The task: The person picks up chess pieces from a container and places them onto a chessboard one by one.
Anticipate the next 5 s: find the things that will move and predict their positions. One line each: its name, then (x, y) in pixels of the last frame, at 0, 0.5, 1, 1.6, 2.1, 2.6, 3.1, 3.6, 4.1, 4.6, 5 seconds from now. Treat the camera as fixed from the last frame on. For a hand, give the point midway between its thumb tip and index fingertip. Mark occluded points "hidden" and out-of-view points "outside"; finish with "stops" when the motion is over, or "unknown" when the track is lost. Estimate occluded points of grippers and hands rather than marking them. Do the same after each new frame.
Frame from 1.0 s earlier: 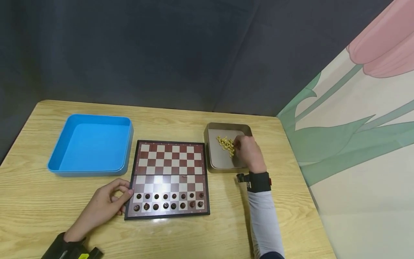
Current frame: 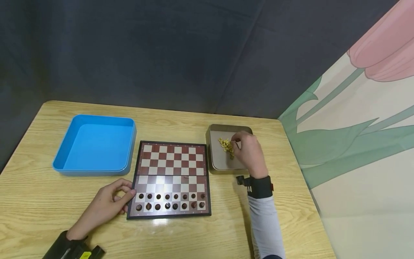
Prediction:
gold chess pawn: hidden hidden hidden hidden hidden hidden hidden hidden hidden (228, 145) (215, 149)
right hand: (237, 142) (221, 141) (209, 147) (205, 150) (204, 150) (204, 150) (235, 142) (243, 152) (243, 151) (234, 145) (220, 149)

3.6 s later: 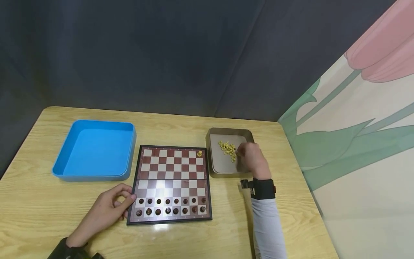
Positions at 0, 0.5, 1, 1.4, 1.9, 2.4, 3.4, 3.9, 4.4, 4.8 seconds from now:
gold chess pawn: hidden hidden (229, 148) (215, 151) (202, 158) (200, 160) stops
right hand: (244, 154) (244, 154) (234, 147) (221, 151) (206, 158) (204, 160) (206, 157) (235, 148) (238, 150) (239, 152)

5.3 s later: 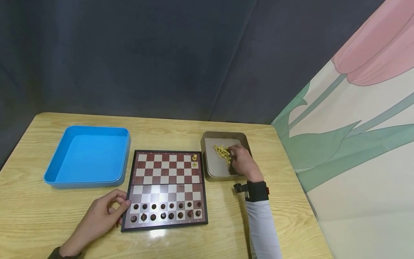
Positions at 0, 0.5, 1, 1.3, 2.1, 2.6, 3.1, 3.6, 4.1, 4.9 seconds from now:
gold chess knight: hidden hidden hidden hidden (233, 151) (233, 148) (214, 145) (197, 150) (190, 155) (188, 155)
right hand: (236, 154) (236, 156) (237, 156) (237, 156) (239, 149) (237, 146) (218, 143) (201, 148) (193, 154) (191, 156)

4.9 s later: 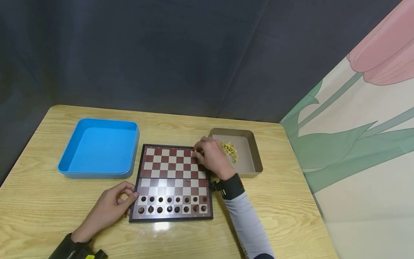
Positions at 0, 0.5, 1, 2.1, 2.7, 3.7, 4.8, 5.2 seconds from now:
gold chess pawn: hidden hidden hidden hidden hidden (216, 145) (197, 156) (194, 159)
right hand: (197, 152) (205, 145) (229, 139) (232, 152) (231, 153) (222, 145) (202, 155) (198, 159)

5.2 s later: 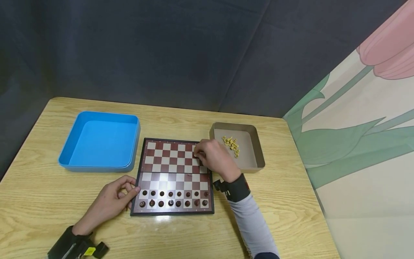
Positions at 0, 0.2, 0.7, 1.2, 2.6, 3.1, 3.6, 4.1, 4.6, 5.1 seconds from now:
right hand: (200, 154) (200, 155) (201, 155) (201, 155) (237, 136) (244, 141) (245, 150) (245, 151) (245, 149) (246, 144)

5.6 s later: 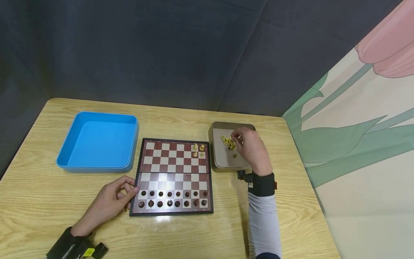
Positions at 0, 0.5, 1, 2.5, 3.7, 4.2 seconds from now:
gold chess bishop: (232, 138) (215, 136) (198, 139) (187, 147) stops
right hand: (237, 139) (220, 136) (203, 137) (191, 145) (198, 139) (227, 130)

